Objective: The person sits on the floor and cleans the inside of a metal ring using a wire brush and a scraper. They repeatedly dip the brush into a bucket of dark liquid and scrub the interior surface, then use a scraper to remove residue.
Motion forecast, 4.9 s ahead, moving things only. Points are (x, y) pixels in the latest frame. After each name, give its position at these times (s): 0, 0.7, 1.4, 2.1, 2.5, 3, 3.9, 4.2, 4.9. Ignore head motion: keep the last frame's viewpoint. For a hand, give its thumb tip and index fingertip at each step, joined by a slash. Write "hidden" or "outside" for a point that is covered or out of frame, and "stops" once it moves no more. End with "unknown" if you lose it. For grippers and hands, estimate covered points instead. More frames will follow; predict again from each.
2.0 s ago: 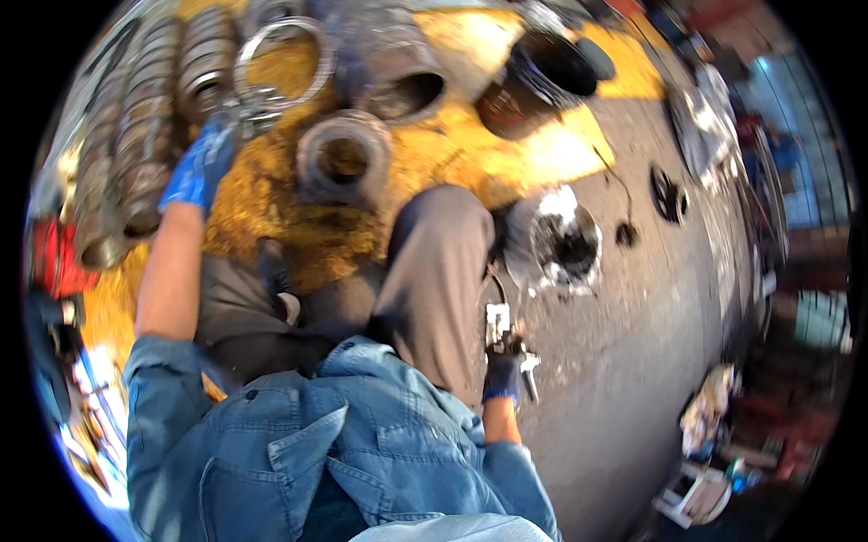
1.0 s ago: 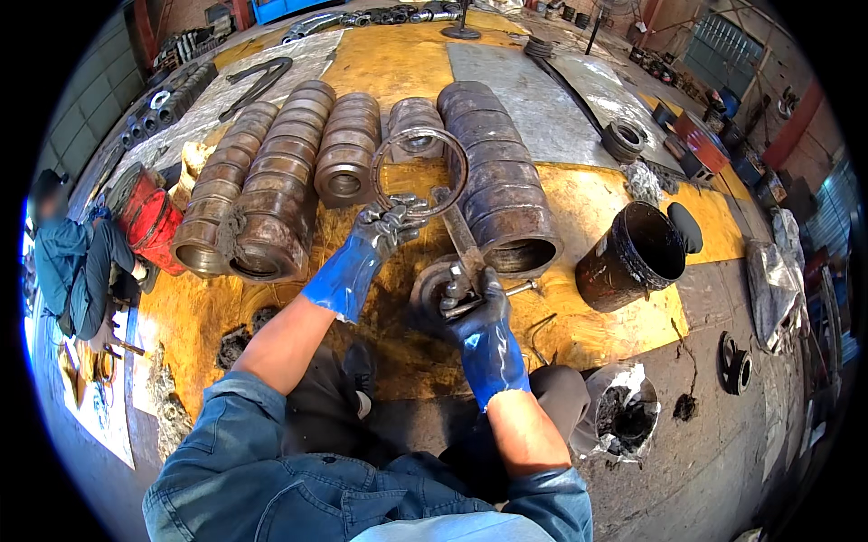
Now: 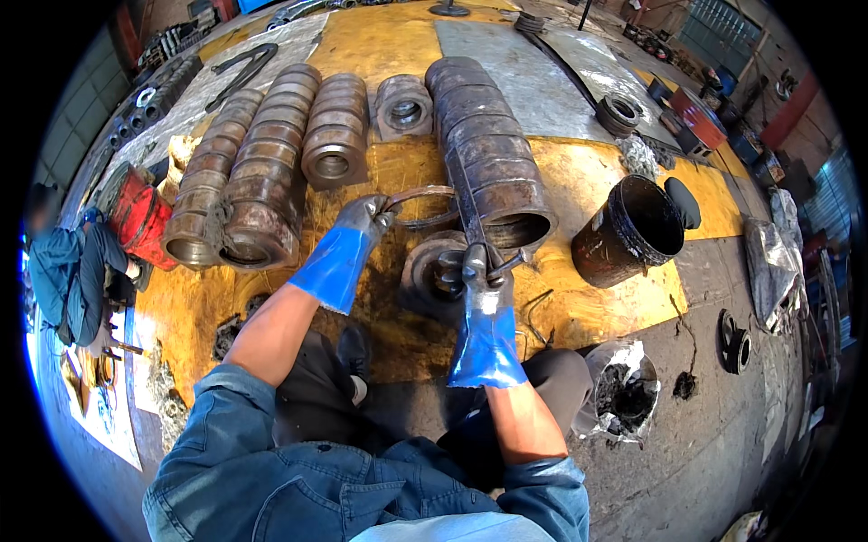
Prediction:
thin metal ring: (423, 207) (416, 186) (433, 194) (398, 205) (394, 215) (399, 193) (418, 196) (399, 222) (410, 201)
flat metal scraper with long bolt: (469, 217) (454, 223) (457, 223) (426, 251) (443, 240) (467, 241) (484, 229) (435, 246) (482, 237)
left hand: (385, 208)/(391, 207) (396, 202)/(394, 202) (402, 227)/(404, 210) (374, 205)/(368, 204) (374, 211)/(368, 214) (371, 196)/(375, 194) (394, 210)/(397, 209) (381, 226)/(370, 229) (381, 212)/(385, 213)
right hand: (478, 247)/(457, 271) (474, 264)/(468, 267) (478, 261)/(466, 254) (454, 298)/(451, 265) (471, 285)/(465, 258) (485, 270)/(478, 266) (494, 267)/(493, 257) (478, 301)/(464, 273) (494, 266)/(486, 260)

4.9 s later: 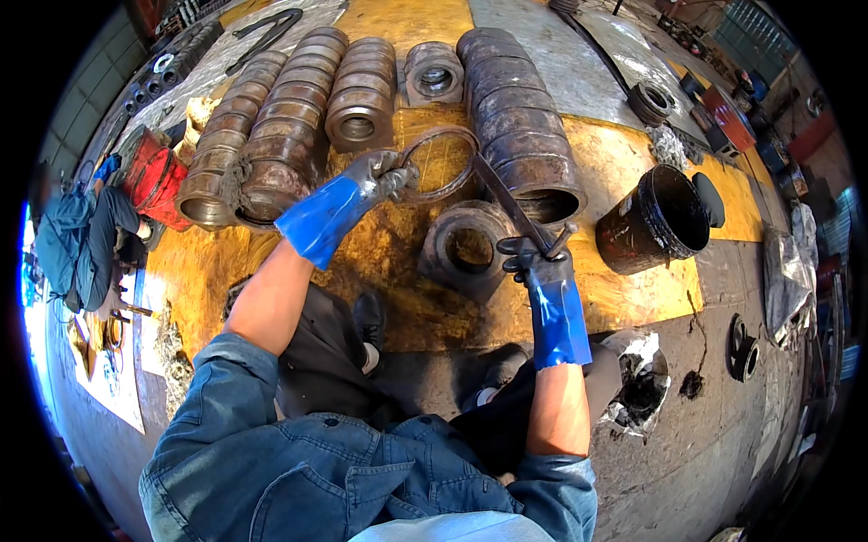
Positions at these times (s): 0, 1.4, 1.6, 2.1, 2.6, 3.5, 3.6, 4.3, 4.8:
thin metal ring: (438, 164) (402, 90) (407, 91) (428, 105) (431, 119) (442, 151) (441, 152) (448, 164) (442, 136)
flat metal scraper with long bolt: (511, 206) (483, 189) (476, 190) (505, 177) (511, 184) (526, 185) (531, 191) (492, 191) (470, 206)
left hand: (406, 173)/(411, 175) (389, 129)/(400, 121) (393, 130)/(406, 121) (407, 144)/(421, 135) (401, 149)/(415, 144) (410, 178)/(422, 175) (407, 177)/(420, 174) (410, 174)/(422, 173) (406, 153)/(420, 150)
right hand: (522, 238)/(514, 231) (514, 235)/(501, 227) (513, 234)/(492, 225) (540, 241)/(532, 229) (551, 242)/(545, 235) (560, 238)/(550, 231) (565, 238)/(554, 231) (537, 240)/(529, 238) (517, 247)/(505, 241)

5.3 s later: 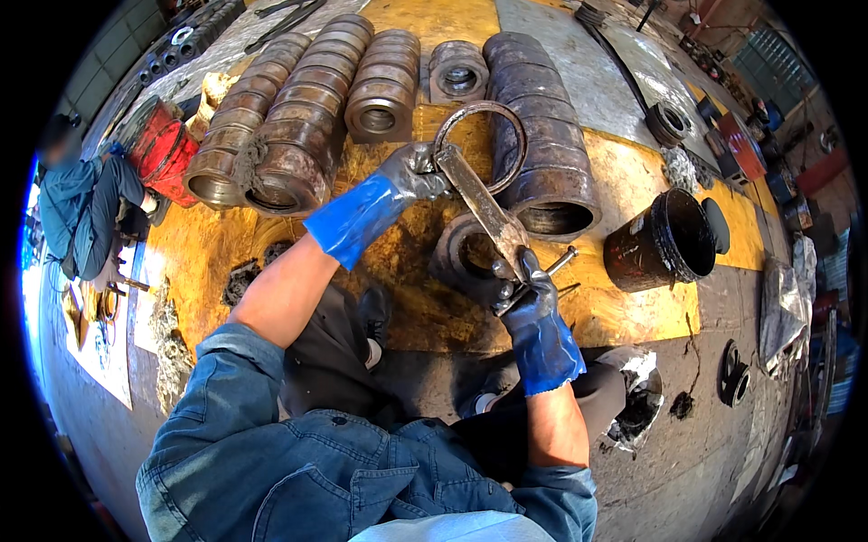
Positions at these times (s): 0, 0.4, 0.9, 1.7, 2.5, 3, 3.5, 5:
thin metal ring: (480, 148) (486, 152) (484, 143) (477, 147) (491, 157) (500, 158) (486, 115) (401, 108)
flat metal scraper with long bolt: (486, 209) (513, 191) (689, 220) (591, 413) (600, 419) (572, 456) (691, 368) (470, 179)
left hand: (437, 142)/(456, 146) (443, 162)/(461, 160) (451, 164)/(462, 147) (438, 176)/(445, 158) (463, 180)/(469, 165) (443, 171)/(452, 154) (459, 155)/(473, 139) (404, 140)/(433, 135)
right hand: (531, 257)/(517, 244) (555, 256)/(535, 242) (693, 288)/(676, 282) (568, 423)/(573, 426) (602, 437)/(598, 430) (556, 465)/(556, 455) (664, 402)/(661, 385) (523, 244)/(476, 234)

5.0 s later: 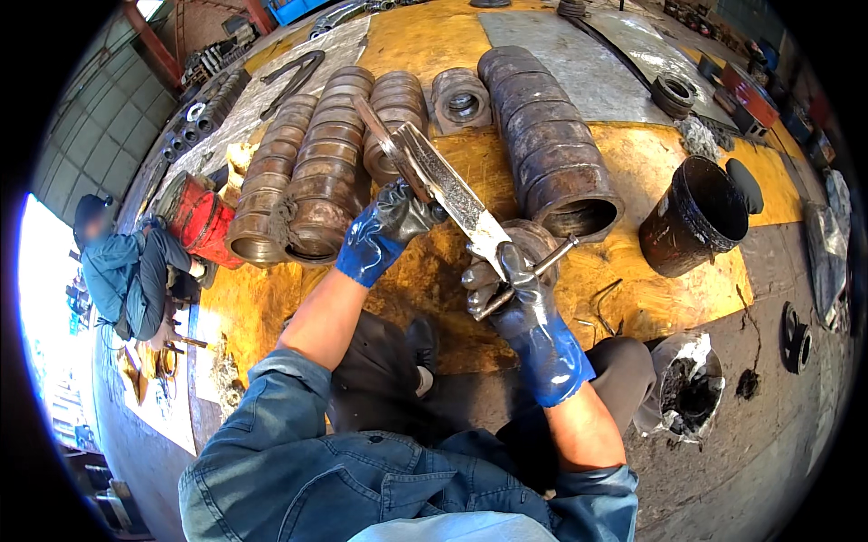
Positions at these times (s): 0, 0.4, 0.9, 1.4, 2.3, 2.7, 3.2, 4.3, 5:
thin metal ring: (392, 149) (411, 162) (451, 211) (463, 234) (471, 229) (470, 236) (468, 220) (469, 211) (500, 184)
flat metal scraper with long bolt: (457, 198) (476, 202) (508, 231) (511, 239) (525, 246) (513, 248) (541, 232) (523, 223) (520, 212)
left hand: (402, 176)/(426, 166) (408, 173)/(425, 163) (424, 204)/(432, 190) (433, 211)/(444, 200) (442, 212)/(454, 206) (440, 216)/(450, 214) (440, 201)/(442, 195) (435, 192)/(438, 186) (447, 205)/(449, 190)
right hand: (515, 245)/(478, 246) (533, 246)/(502, 259) (550, 247)/(527, 252) (549, 256)/(526, 260) (560, 258)/(539, 262) (555, 260)/(536, 267) (580, 256)/(561, 262) (561, 258)/(544, 258) (548, 252)/(536, 246)

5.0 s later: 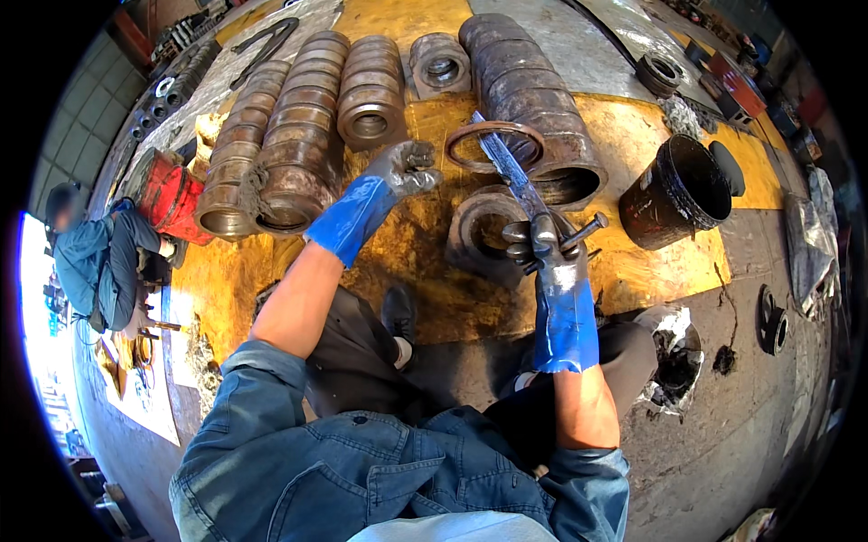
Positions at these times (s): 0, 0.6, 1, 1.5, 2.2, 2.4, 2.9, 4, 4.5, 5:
thin metal ring: (494, 146) (460, 147) (347, 74) (336, 110) (357, 139) (358, 141) (363, 141) (426, 165) (460, 182) (449, 166)
flat metal scraper with long bolt: (514, 176) (503, 182) (558, 150) (489, 146) (452, 175) (445, 182) (448, 178) (483, 192) (517, 178) (531, 187)
left hand: (432, 167)/(433, 152) (439, 148)/(439, 143) (358, 104)/(374, 92) (378, 113)/(396, 120) (397, 142)/(421, 132) (392, 122)/(415, 122) (381, 130)/(405, 118) (387, 125)/(394, 116) (433, 154)/(429, 148) (431, 155)/(432, 163)
right hand: (543, 218)/(528, 212) (538, 222)/(529, 214) (587, 218)/(567, 208) (555, 221)/(532, 209) (513, 244)/(490, 236) (504, 245)/(481, 238) (509, 229)/(485, 224) (533, 232)/(513, 236) (562, 228)/(547, 224) (570, 235)/(554, 231)

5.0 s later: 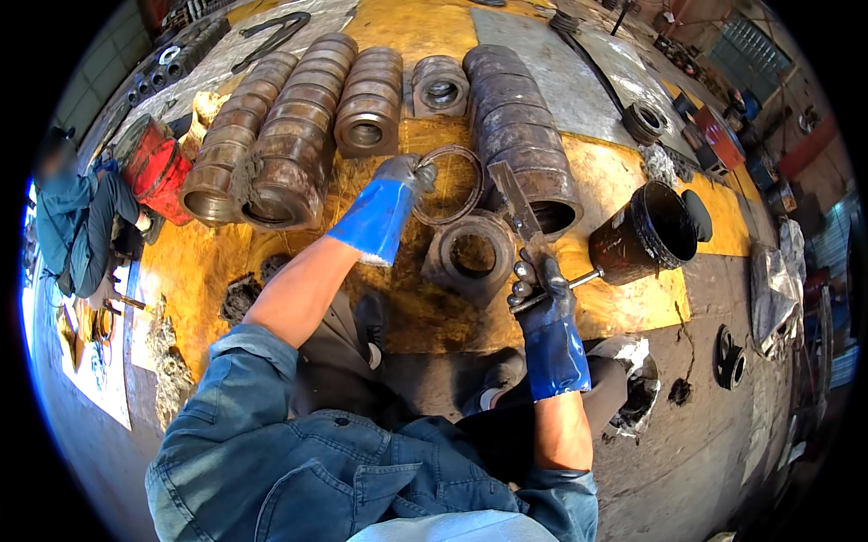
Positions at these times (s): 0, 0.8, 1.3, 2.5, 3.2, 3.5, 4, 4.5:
thin metal ring: (446, 184) (451, 195) (441, 188) (441, 199) (448, 171) (468, 171) (482, 158) (501, 166)
flat metal scraper with long bolt: (519, 213) (513, 205) (700, 263) (582, 405) (577, 413) (551, 435) (660, 239) (544, 182)
left hand: (431, 171)/(431, 180) (432, 178)/(429, 178) (419, 172)/(418, 166) (425, 187)/(426, 185) (427, 174)/(431, 170) (446, 172)/(452, 171) (455, 170)/(464, 162) (475, 184)/(483, 173)
right hand: (549, 258)/(535, 254) (551, 259)/(531, 250) (694, 315)/(684, 306) (547, 434)/(550, 432) (564, 440)/(561, 431) (554, 457)/(550, 449) (664, 298)/(653, 294) (585, 214)/(570, 212)

